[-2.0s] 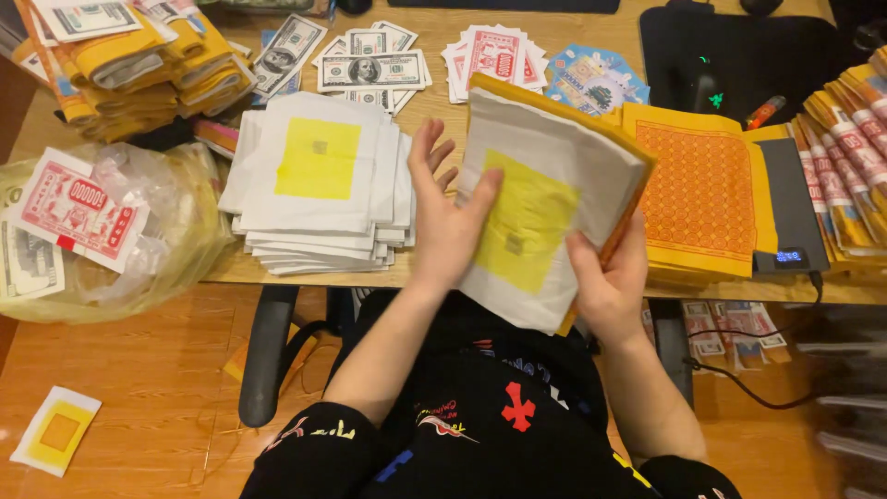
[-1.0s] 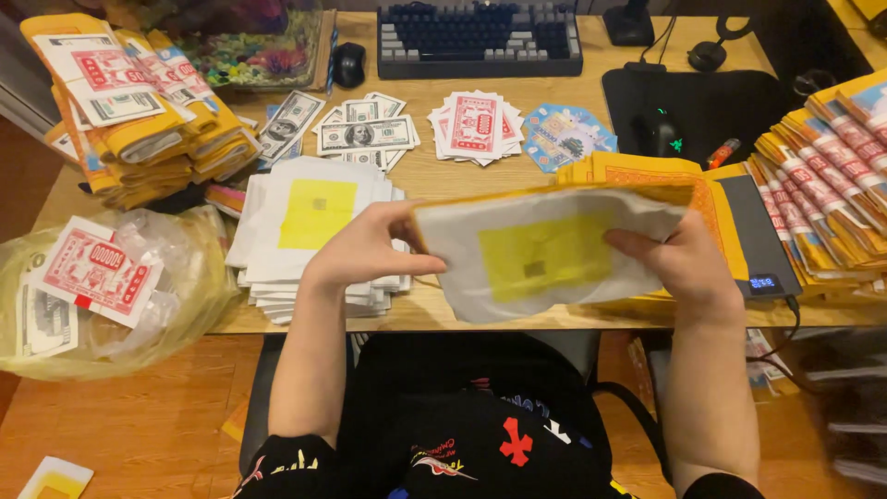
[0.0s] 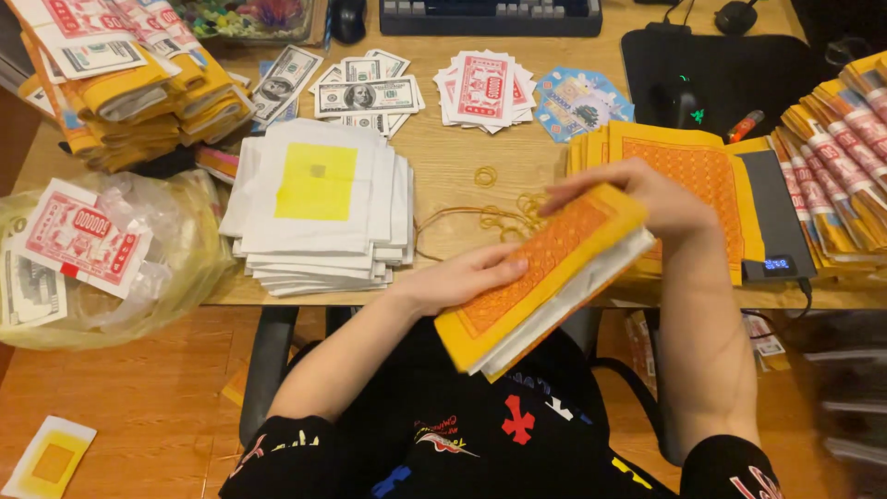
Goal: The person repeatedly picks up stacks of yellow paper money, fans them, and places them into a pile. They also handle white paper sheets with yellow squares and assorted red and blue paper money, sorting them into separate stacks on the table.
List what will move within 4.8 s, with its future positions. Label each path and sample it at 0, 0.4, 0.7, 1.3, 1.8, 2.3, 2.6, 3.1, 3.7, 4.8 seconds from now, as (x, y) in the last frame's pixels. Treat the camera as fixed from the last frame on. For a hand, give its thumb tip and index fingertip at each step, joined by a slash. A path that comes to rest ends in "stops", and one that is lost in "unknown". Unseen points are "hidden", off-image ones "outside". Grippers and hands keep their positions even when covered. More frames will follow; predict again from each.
folded yellow and white joss paper stack: (547, 277) (535, 237) (469, 237) (379, 220) (387, 217) (395, 216) (389, 175) (430, 170) (534, 187) (385, 165)
blue paper banknote: (582, 105) (582, 105) (582, 105) (582, 105) (577, 108) (579, 80) (482, 114) (448, 181) (541, 196) (389, 166)
left hand: (531, 262)/(532, 238) (528, 248)/(510, 203) (475, 233)/(472, 211) (381, 209)/(384, 198) (388, 205)/(394, 192) (390, 200)/(395, 188) (370, 153)/(379, 153) (432, 173)/(423, 150) (356, 127)/(367, 98) (381, 170)/(384, 152)
right hand: (581, 220)/(554, 193) (525, 203)/(536, 167) (493, 155)/(485, 132) (525, 65)/(524, 69) (571, 121)/(589, 94) (574, 69)/(582, 76) (487, 102)/(498, 132) (450, 184)/(466, 155) (528, 192)/(537, 163) (476, 83)/(474, 75)

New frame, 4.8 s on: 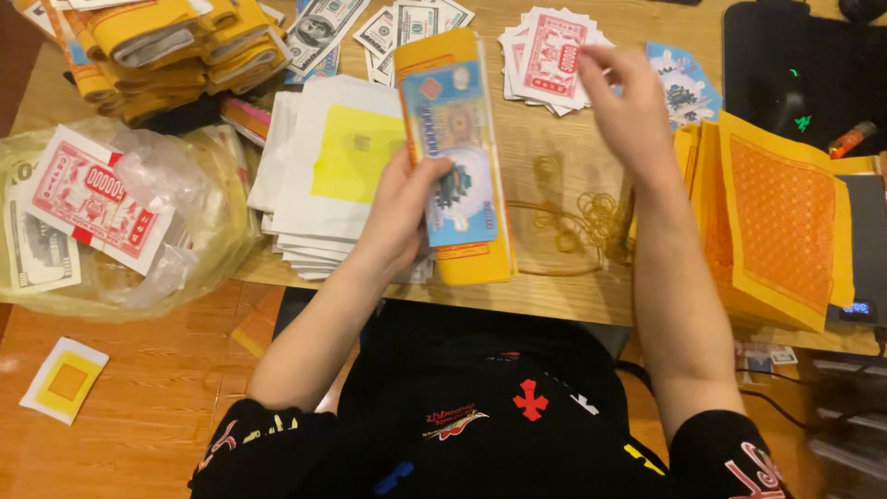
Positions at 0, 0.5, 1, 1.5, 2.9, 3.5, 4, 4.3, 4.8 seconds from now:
folded yellow and white joss paper stack: (452, 157) (429, 158) (434, 161) (457, 188) (521, 247) (517, 253) (508, 243) (516, 250) (510, 253)
blue paper banknote: (450, 152) (427, 156) (431, 153) (456, 182) (518, 236) (513, 241) (502, 234) (508, 240) (502, 243)
red and white paper banknote: (553, 54) (539, 52) (513, 41) (485, 242) (548, 265) (563, 263) (555, 258) (559, 268) (553, 275)
rubber band: hidden hidden hidden hidden hidden hidden (570, 206) (564, 234) (595, 237)
left hand: (449, 165)/(452, 139) (422, 163)/(428, 143) (426, 160)/(429, 138) (450, 185)/(455, 156) (513, 239)/(505, 189) (508, 233)/(511, 207) stops
right hand: (578, 69)/(573, 55) (543, 67)/(581, 63) (545, 43)/(547, 31) (559, 229)/(535, 186) (543, 265)/(566, 218) (550, 183)/(553, 169) (566, 205)/(563, 199) (554, 240)/(545, 231) (605, 243)/(593, 209)

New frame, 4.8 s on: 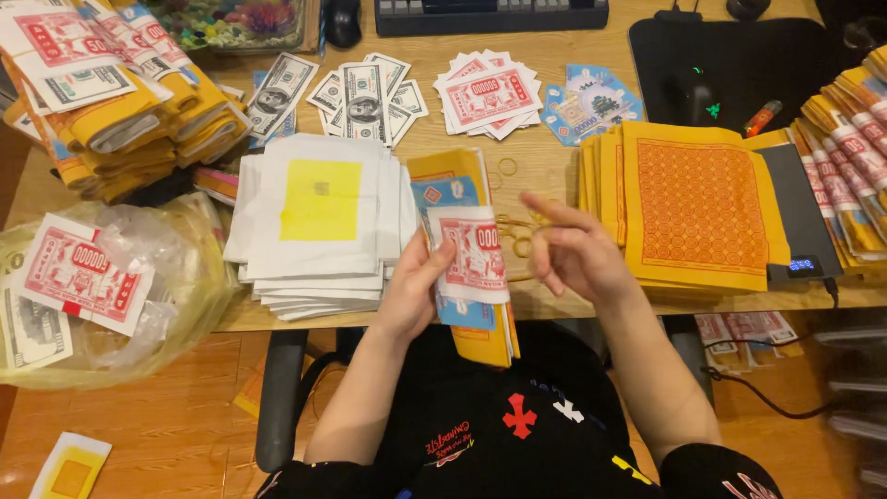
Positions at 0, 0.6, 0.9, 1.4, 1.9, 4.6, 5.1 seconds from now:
folded yellow and white joss paper stack: (463, 258) (508, 207) (498, 186) (559, 246) (522, 201) hidden hidden
blue paper banknote: (455, 249) (472, 214) (483, 191) (499, 203) (515, 214) hidden hidden
red and white paper banknote: (470, 254) (548, 237) (532, 206) (542, 211) (526, 227) hidden hidden
rubber band: (534, 230) (538, 230) (541, 230) (464, 202) (523, 223) hidden hidden
left hand: (450, 239)/(458, 213) (530, 254)/(504, 239) (538, 239)/(528, 244) (409, 218)/(427, 233) (491, 209)/(490, 186) (415, 210)/(418, 240) (343, 204)/(351, 195)
right hand: (544, 234)/(526, 205) (540, 235)/(542, 220) (534, 220)/(536, 212) (534, 243)/(559, 216) (548, 221)/(543, 205) unknown

